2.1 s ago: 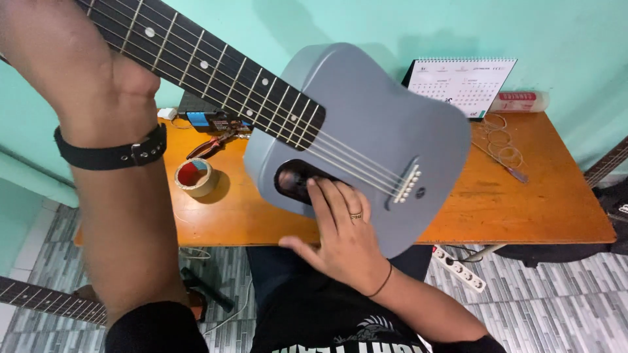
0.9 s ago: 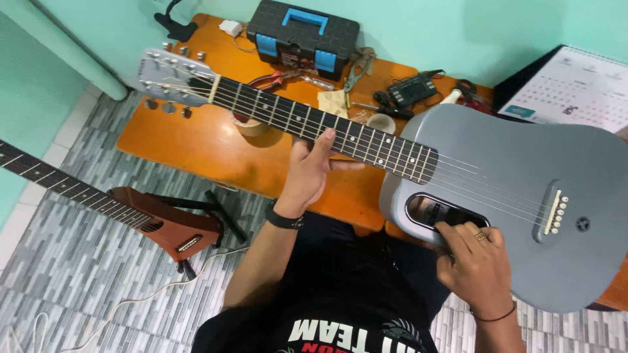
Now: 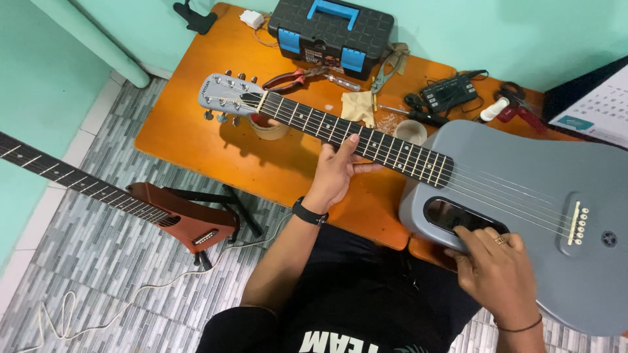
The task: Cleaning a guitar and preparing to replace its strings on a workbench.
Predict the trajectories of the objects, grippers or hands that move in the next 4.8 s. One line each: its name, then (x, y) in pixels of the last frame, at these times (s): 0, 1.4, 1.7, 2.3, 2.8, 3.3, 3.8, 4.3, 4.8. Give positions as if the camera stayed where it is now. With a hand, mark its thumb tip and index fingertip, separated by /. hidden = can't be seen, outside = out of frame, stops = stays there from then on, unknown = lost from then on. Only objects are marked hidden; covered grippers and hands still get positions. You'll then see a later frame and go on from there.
left hand: (354, 138)/(332, 152) (351, 287)/(342, 282) (362, 248)/(358, 244) outside outside (391, 184)/(399, 169) (430, 198)/(425, 148) (332, 144)/(343, 116) (329, 143)/(334, 139)
right hand: (459, 250)/(457, 232) (445, 239)/(450, 221) (445, 242)/(455, 223) (444, 215)/(448, 206) (447, 212)/(452, 212) (491, 213)/(504, 196) (457, 197)/(479, 170) (526, 217)/(550, 190) (510, 217)/(550, 195)

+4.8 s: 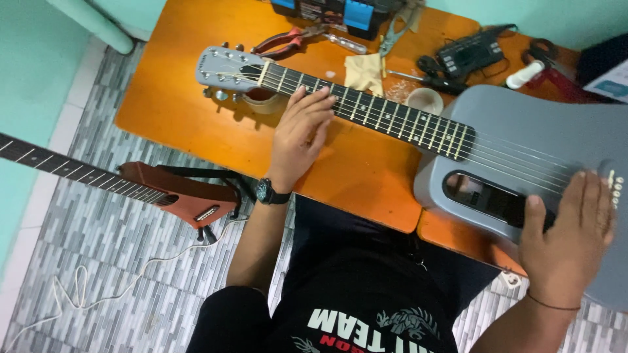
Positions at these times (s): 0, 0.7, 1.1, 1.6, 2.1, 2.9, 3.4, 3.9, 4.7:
gray acoustic guitar: (475, 144) (475, 144) (475, 144) (475, 144) (475, 144) (463, 142) (468, 146) (462, 145) (462, 145)
left hand: (331, 119)/(337, 114) (231, 97)/(237, 102) (234, 98)/(234, 98) (227, 84)/(252, 102) (231, 85)/(245, 99) (264, 109)/(259, 98) (253, 103)/(249, 96) (231, 95)/(229, 94) (229, 90)/(241, 99)
right hand: (535, 200)/(583, 175) (575, 219)/(591, 202) (435, 181)/(437, 159) (327, 109)/(323, 95) (360, 112)/(350, 87) (351, 131)/(338, 82) (357, 126)/(348, 85) (381, 118)/(370, 90) (377, 124)/(372, 90)

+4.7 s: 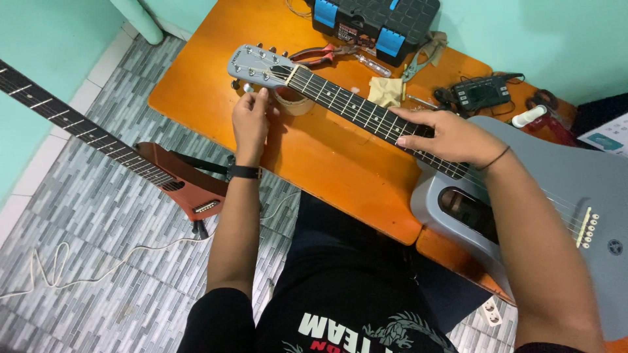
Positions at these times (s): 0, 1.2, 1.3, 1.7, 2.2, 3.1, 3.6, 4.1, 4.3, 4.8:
left hand: (263, 91)/(270, 101) (264, 95)/(264, 98) (263, 98)/(261, 100) (258, 89)/(266, 101) (261, 91)/(257, 99) (259, 92)/(261, 100) (257, 88)/(268, 100) (257, 92)/(261, 99) stops
right hand: (397, 140)/(394, 111) (309, 95)/(297, 78) (306, 94)/(294, 77) (308, 95)/(301, 86) (311, 90)/(310, 87) (317, 91)/(309, 84) stops

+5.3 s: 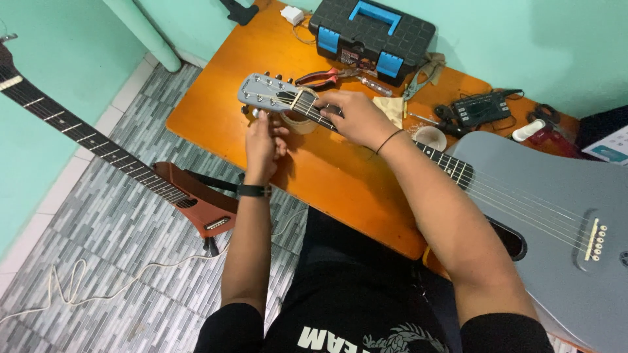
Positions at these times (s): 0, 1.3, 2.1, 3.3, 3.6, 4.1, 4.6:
left hand: (260, 112)/(276, 121) (271, 118)/(270, 126) (273, 119)/(269, 129) (266, 113)/(273, 124) (269, 110)/(260, 110) (263, 105)/(262, 103) (265, 109)/(265, 107)
right hand: (323, 111)/(316, 105) (325, 113)/(317, 108) (324, 111)/(318, 106) (324, 114)/(318, 108) (325, 114)/(318, 108) (280, 108)/(278, 100) (282, 100)/(278, 97)

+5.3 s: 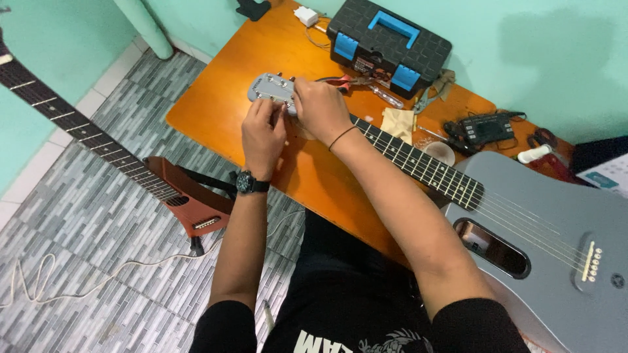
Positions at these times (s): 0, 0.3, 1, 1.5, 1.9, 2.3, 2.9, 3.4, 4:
metal guitar string: hidden (476, 209) (474, 209) (474, 215) (391, 158) (493, 180) (552, 226) (536, 197) (516, 195)
left hand: (283, 106)/(283, 110) (283, 110)/(284, 105) (279, 105)/(282, 101) (281, 105)/(281, 103) (379, 156)/(374, 136) (476, 172)/(474, 152) (559, 204)/(578, 200) (557, 248)/(571, 236) (562, 247)/(560, 244)
right hand: (294, 91)/(299, 96) (294, 96)/(295, 96) (290, 95)/(295, 94) (302, 79)/(308, 83) (378, 80)/(380, 77) outside (608, 287)/(612, 282) (593, 283)/(597, 283) (596, 285)/(603, 284)

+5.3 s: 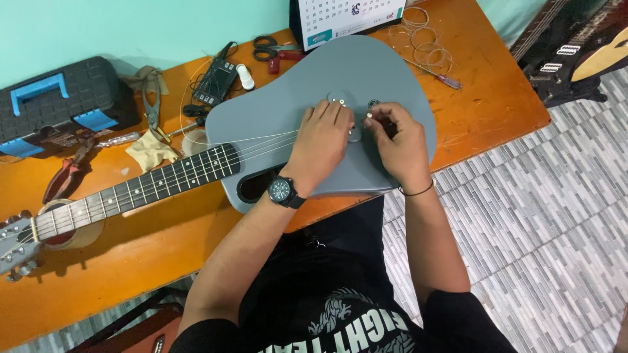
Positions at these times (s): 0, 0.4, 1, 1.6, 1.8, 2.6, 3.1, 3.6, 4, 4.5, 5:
metal guitar string: (255, 137) (252, 138) (247, 138) (205, 157) (163, 182) (80, 188) (133, 151) (174, 128) (178, 161) (125, 149) (139, 148)
white bridge pin: (369, 116) (367, 119) (369, 122) (314, 141) (267, 160) (160, 136) hidden hidden hidden hidden hidden
left hand: (351, 122)/(347, 121) (344, 131)/(344, 123) (344, 120)/(339, 117) (300, 146)/(298, 142) (245, 169)/(245, 164) (141, 181)/(137, 180) (170, 158)/(158, 151) (181, 174)/(170, 166) (170, 192)/(188, 204) (104, 192)/(130, 199) (138, 171)/(151, 160)
right hand: (370, 118)/(371, 111) (364, 121)/(364, 110) (364, 123)/(367, 118) (309, 140)/(307, 137) (266, 161)/(262, 155) (177, 134)/(171, 131) (182, 164)/(181, 156) (184, 162)/(176, 159) (187, 145)/(185, 150) (160, 140)/(149, 145) (155, 187)/(167, 185)

